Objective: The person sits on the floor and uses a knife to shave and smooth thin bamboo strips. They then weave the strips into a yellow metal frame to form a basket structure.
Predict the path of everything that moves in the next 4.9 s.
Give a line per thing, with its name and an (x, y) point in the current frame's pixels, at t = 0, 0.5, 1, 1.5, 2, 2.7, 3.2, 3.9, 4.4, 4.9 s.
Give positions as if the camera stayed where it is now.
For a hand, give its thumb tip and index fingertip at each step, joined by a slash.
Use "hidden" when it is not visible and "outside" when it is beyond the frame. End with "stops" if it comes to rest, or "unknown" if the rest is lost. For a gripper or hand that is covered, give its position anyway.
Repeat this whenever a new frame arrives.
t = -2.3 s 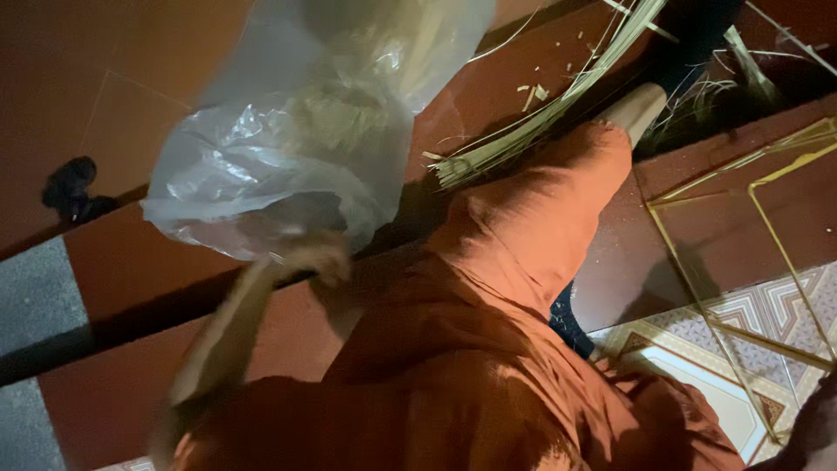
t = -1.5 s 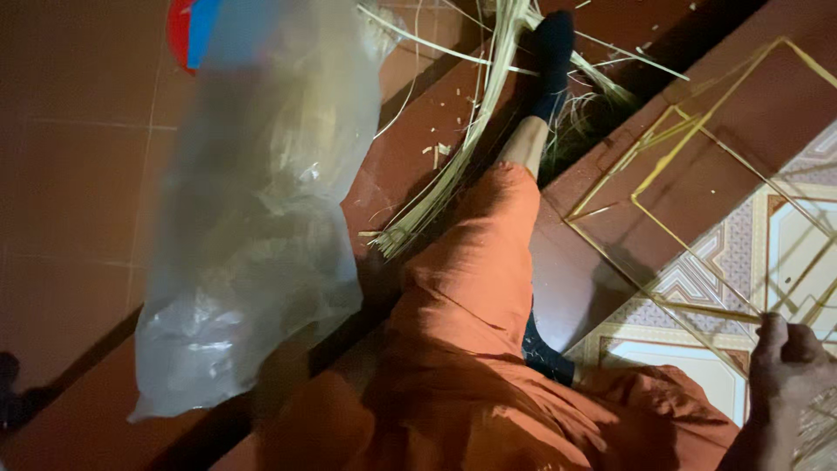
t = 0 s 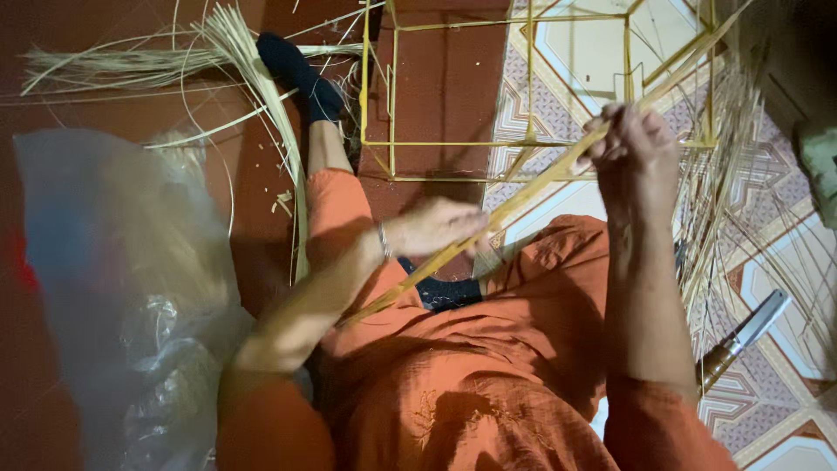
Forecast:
long flat bamboo strip: (549, 177) (501, 170) (502, 164) (494, 159) (515, 156) (553, 190) (521, 173) (564, 205) (648, 206) (478, 254)
long flat bamboo strip: hidden hidden hidden hidden hidden (440, 224) (442, 164) (354, 88) (235, 150) (297, 158)
left hand: (486, 215)/(492, 227) (489, 190)/(495, 182) (491, 187)/(486, 187) (465, 161)/(464, 159) (481, 209)/(473, 213) (377, 271)/(376, 274) (407, 241)/(408, 239) (406, 156)/(409, 158) (303, 175)/(298, 170) (383, 185)/(417, 177)
right hand: (628, 107)/(612, 116) (521, 179)/(523, 157) (504, 190)/(522, 161) (508, 195)/(524, 181) (533, 159)/(540, 143) outside outside (626, 173)/(616, 186) (681, 161)/(666, 150) (539, 257)/(503, 239)

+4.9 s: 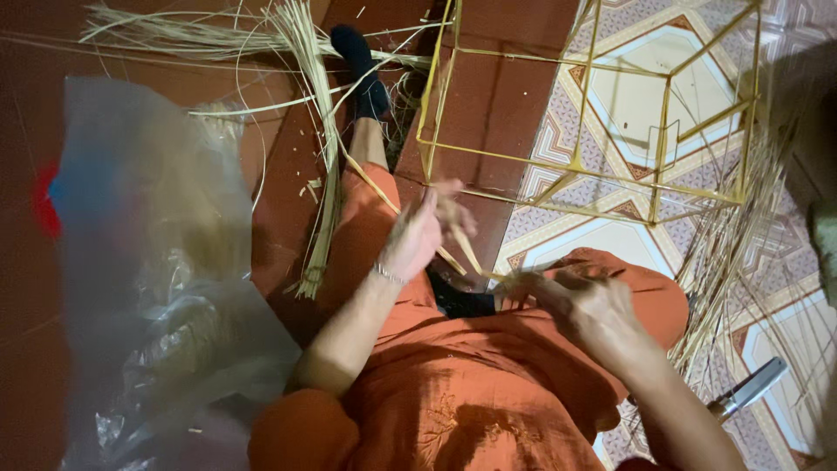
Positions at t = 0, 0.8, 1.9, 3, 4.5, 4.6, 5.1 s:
yellow box-shaped frame: (588, 107) (588, 107) (601, 98) (599, 101) (615, 108) (612, 110) (610, 113)
long flat bamboo strip: (504, 279) (521, 265) (519, 249) (504, 259) (520, 193) (514, 192) (483, 276)
left hand: (424, 194)/(456, 193) (468, 206)/(471, 188) (448, 167)/(453, 159) (457, 182)/(458, 175) (457, 193)/(463, 194) (461, 191)/(466, 191) (452, 186)/(454, 178)
right hand: (562, 293)/(532, 269) (528, 261)/(529, 233) (488, 188)/(490, 198) (474, 213)/(475, 221) (486, 194)/(491, 194) (480, 220)/(488, 195) (478, 290)/(470, 284)

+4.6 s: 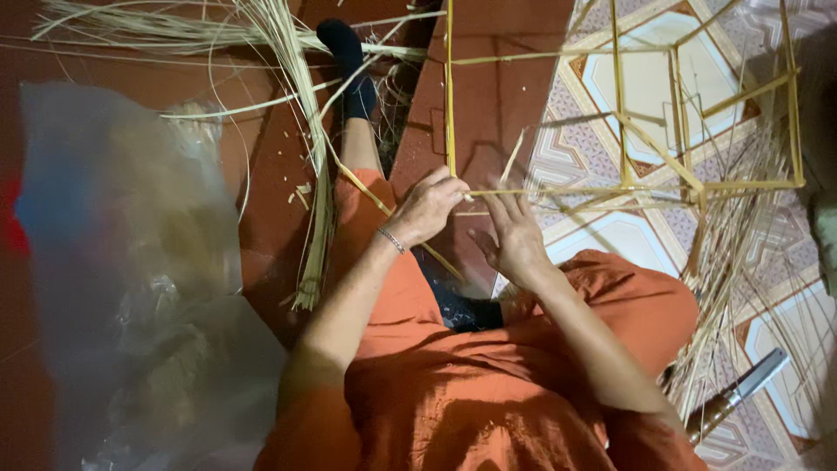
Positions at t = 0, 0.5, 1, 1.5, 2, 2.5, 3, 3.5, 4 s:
yellow box-shaped frame: (623, 107) (620, 111) (623, 110) (618, 107) (624, 110) (623, 105) (617, 142) (581, 144) (585, 138)
long flat bamboo strip: (517, 192) (486, 280) (498, 315) (605, 89) (499, 131) (479, 250) (485, 285) (491, 302) (490, 303)
left hand: (460, 192)/(465, 192) (451, 188)/(453, 179) (446, 183)/(460, 166) (454, 195)/(466, 180) (447, 198)/(459, 191) (459, 188)/(466, 175) (445, 193)/(453, 194) (437, 197)/(438, 193) (436, 195)/(436, 190)
right hand: (482, 224)/(490, 198) (481, 293)/(471, 287) (498, 330)/(488, 334) (712, 50)/(657, 53) (490, 86)/(507, 67) (475, 239)/(475, 231) (467, 282)/(474, 284) (707, 314)/(717, 316) (718, 330)/(721, 332)

